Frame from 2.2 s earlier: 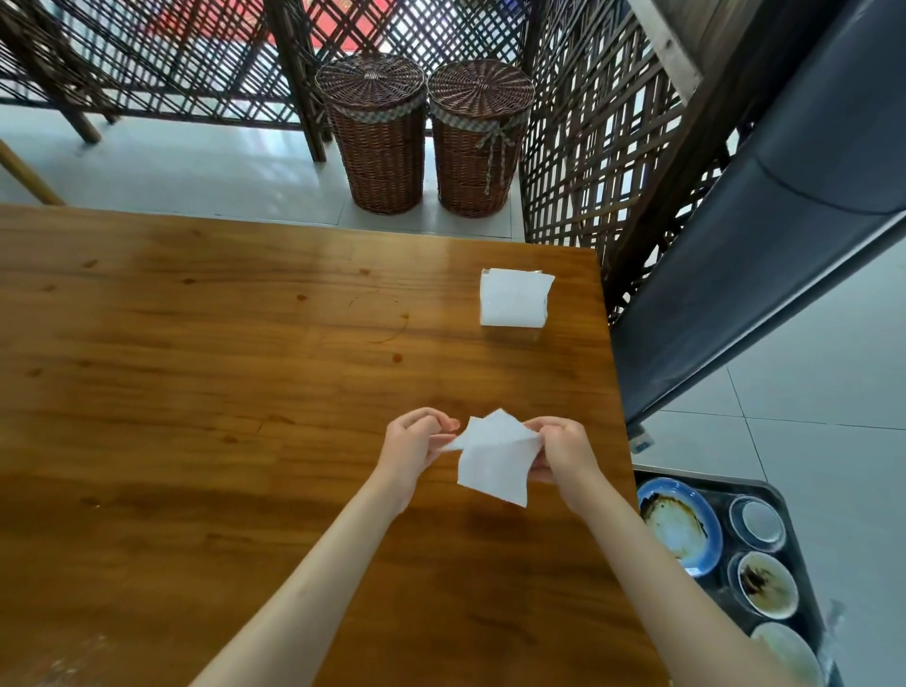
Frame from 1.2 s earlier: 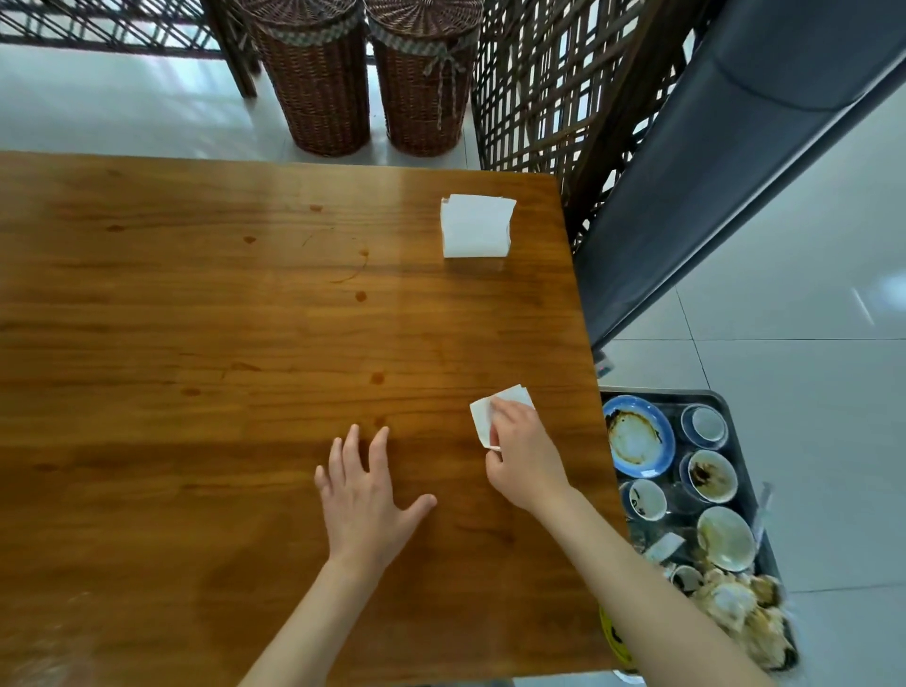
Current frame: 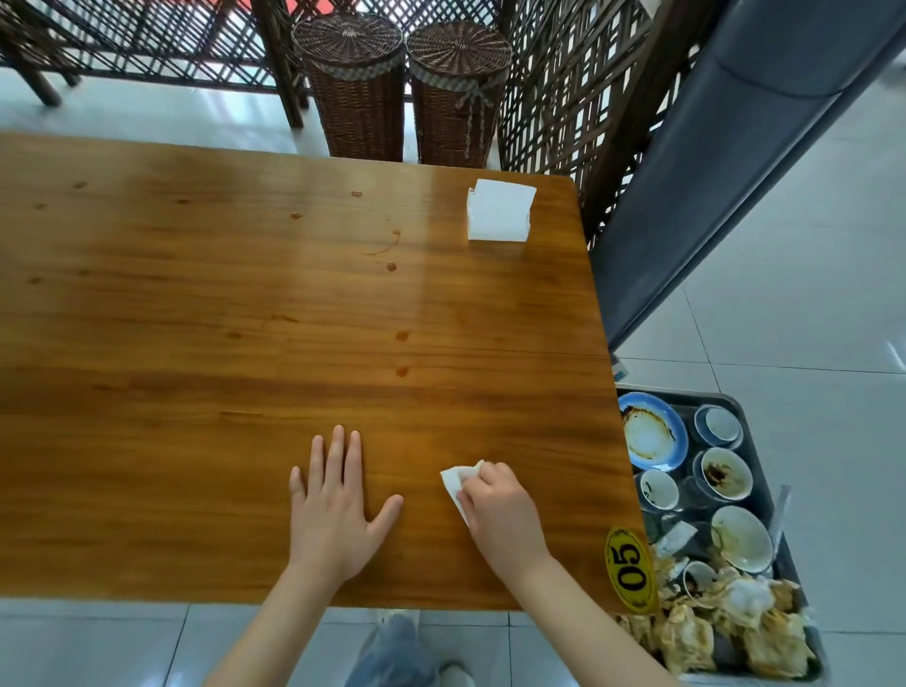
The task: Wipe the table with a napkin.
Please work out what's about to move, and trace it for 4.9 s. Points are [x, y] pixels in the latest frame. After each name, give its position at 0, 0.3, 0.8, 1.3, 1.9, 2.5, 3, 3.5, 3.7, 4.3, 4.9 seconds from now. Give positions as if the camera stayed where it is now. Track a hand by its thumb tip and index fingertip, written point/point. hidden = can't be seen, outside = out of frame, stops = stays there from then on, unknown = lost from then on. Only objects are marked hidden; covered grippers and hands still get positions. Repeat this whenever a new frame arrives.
white paper napkin: [460, 484] [476, 460] [454, 419] [392, 371] [413, 315] [440, 320] [395, 317] [477, 314] [431, 331] [509, 325] [417, 309]
left hand: [403, 485]/[352, 429] [402, 483]/[354, 427] [402, 477]/[358, 421] [371, 377]/[357, 341] [378, 352]/[369, 321] [381, 363]/[371, 329] [380, 360]/[371, 329] [378, 359]/[368, 329] [379, 361]/[369, 329] [380, 354]/[371, 327] [389, 369]/[378, 340]
right hand: [458, 503]/[463, 501] [483, 475]/[482, 478] [453, 420]/[448, 417] [387, 372]/[386, 369] [413, 309]/[418, 306] [421, 328]/[435, 324] [401, 320]/[397, 315] [488, 311]/[482, 306] [433, 350]/[430, 339] [510, 334]/[507, 326] [422, 304]/[417, 303]

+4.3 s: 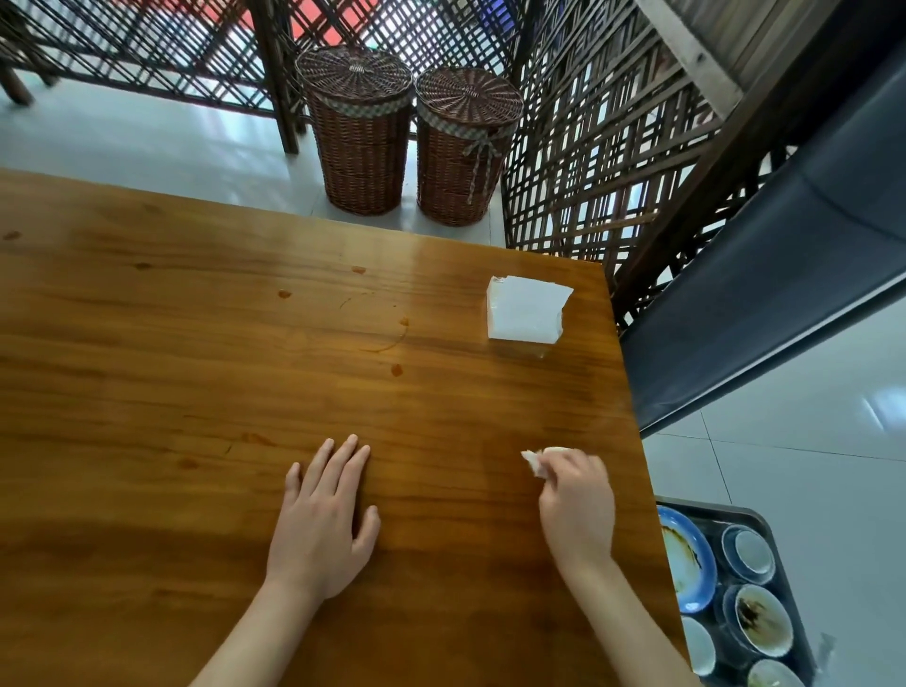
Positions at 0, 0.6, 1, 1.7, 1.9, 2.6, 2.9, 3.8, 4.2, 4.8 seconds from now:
white paper napkin: [538, 460] [423, 429] [386, 390] [352, 337] [371, 338] [342, 309] [363, 288] [328, 267] [230, 320] [205, 305]
left hand: [376, 498]/[364, 450] [386, 516]/[372, 467] [303, 425]/[283, 382] [250, 413]/[251, 381] [251, 415]/[253, 381] [253, 427]/[220, 407] [250, 421]/[218, 413] [252, 415]/[227, 401] [252, 415]/[225, 417] [253, 425]/[225, 410]
right hand: [539, 473]/[534, 461] [430, 424]/[423, 420] [392, 387]/[385, 387] [332, 352]/[333, 353] [373, 339]/[372, 340] [352, 307]/[346, 307] [373, 293]/[361, 293] [334, 259]/[335, 263] [238, 312]/[233, 319] [219, 303]/[207, 306]

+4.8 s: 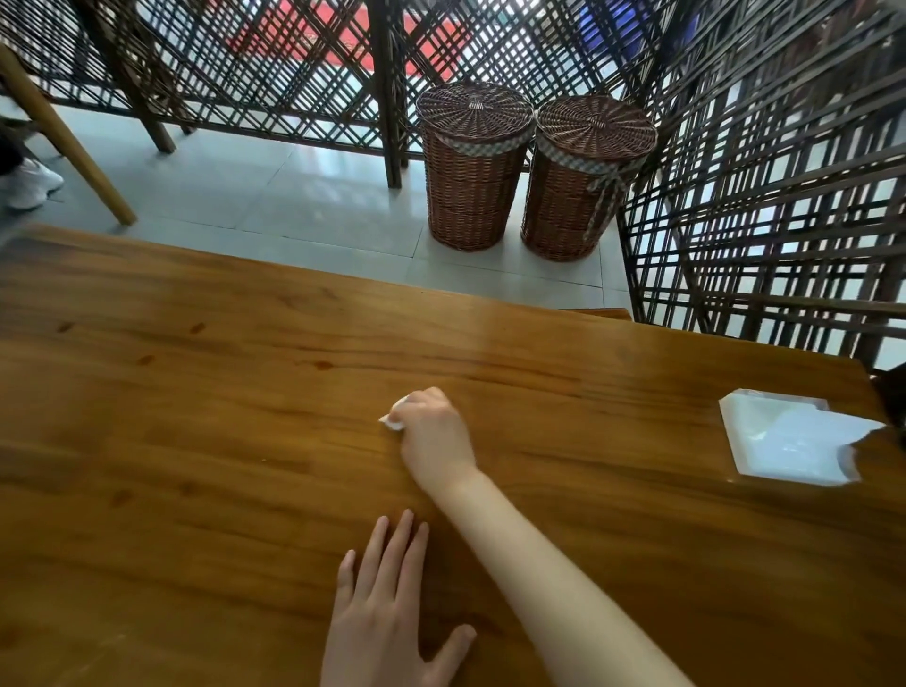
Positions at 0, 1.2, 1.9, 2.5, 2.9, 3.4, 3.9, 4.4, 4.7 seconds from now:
white paper napkin: [394, 416] [517, 494] [438, 667] [394, 617] outside outside outside outside outside
left hand: [478, 605]/[421, 555] outside/[396, 614] outside/[357, 623] outside/[326, 670] outside outside outside outside outside
right hand: [411, 415]/[394, 415] [531, 506]/[510, 492] [453, 673]/[426, 650] [414, 627]/[397, 598] outside/[410, 683] outside outside outside outside

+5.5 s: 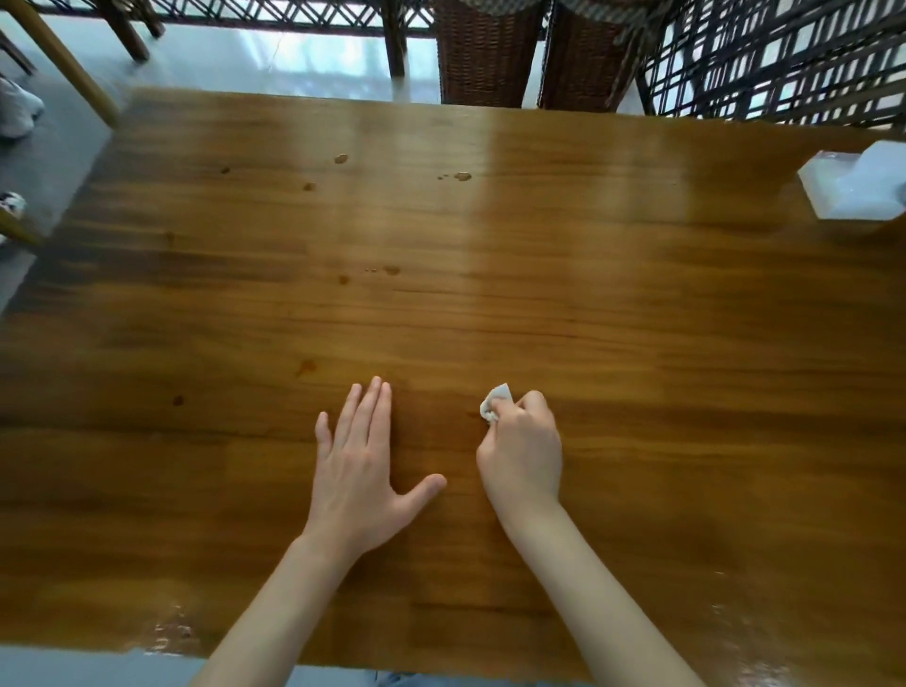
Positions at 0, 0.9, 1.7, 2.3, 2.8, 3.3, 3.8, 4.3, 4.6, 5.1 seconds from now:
white paper napkin: [495, 402] [429, 396] [397, 351] [283, 365] [325, 341] [339, 343] [331, 343] [212, 380] [135, 416] [193, 368]
left hand: [450, 464]/[389, 380] [389, 463]/[342, 380] [332, 437]/[280, 359] [296, 437]/[243, 366] [290, 435]/[227, 357] [293, 432]/[222, 359] [243, 419]/[195, 342] [147, 445]/[125, 344] [131, 463]/[133, 365] [77, 433]/[75, 346]
right hand: [500, 416]/[490, 394] [425, 414]/[426, 407] [399, 349]/[401, 343] [288, 362]/[290, 363] [333, 340]/[332, 341] [344, 341]/[342, 338] [336, 345]/[336, 340] [215, 382]/[214, 378] [143, 417]/[142, 416] [196, 370]/[198, 367]

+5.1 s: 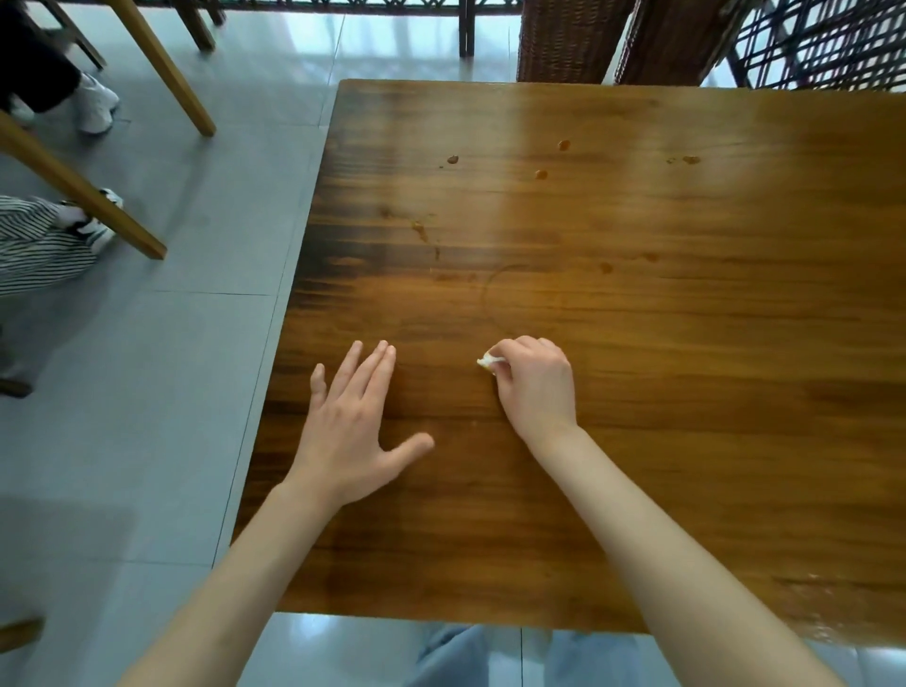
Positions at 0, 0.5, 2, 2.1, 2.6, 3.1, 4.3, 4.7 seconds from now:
white paper napkin: [488, 361] [431, 447] [536, 369] [502, 358] [482, 267] [429, 284] [378, 215] [371, 222]
left hand: [438, 427]/[398, 342] [318, 396]/[326, 348] [444, 339]/[409, 292] [437, 336]/[403, 292] [434, 342]/[398, 305] [436, 342]/[397, 307] [420, 263]/[371, 239] [420, 260]/[370, 235]
right hand: [493, 363]/[492, 360] [437, 450]/[435, 447] [545, 379]/[536, 368] [508, 366]/[499, 359] [493, 271]/[482, 268] [435, 282]/[431, 284] [381, 213]/[376, 212] [380, 220]/[378, 225]

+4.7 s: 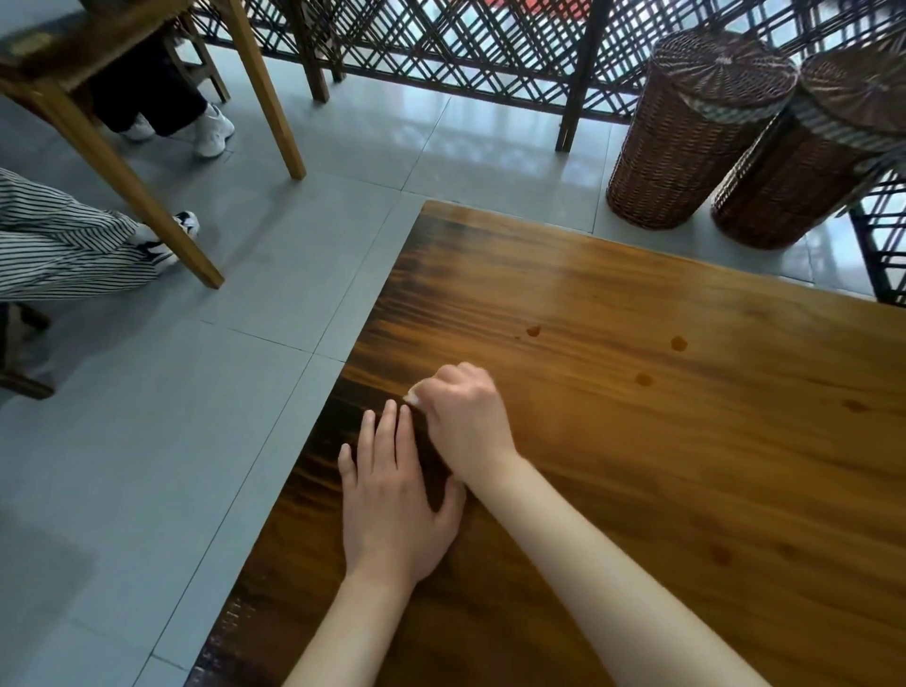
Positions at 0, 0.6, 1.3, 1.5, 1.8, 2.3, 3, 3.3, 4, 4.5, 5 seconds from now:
white paper napkin: [412, 398] [484, 355] [583, 327] [596, 322] [618, 319] [612, 335] [620, 347] [620, 347] hidden hidden hidden
left hand: [461, 465]/[408, 407] [460, 489]/[411, 433] [546, 478]/[516, 423] [545, 478]/[515, 419] [543, 475]/[515, 418] [543, 466]/[512, 410] [658, 669]/[644, 562] outside/[858, 648] outside outside outside
right hand: [424, 396]/[421, 401] [500, 356]/[490, 361] [593, 318]/[586, 318] [603, 318]/[594, 311] [618, 320]/[619, 322] [637, 357]/[625, 330] outside outside outside outside outside

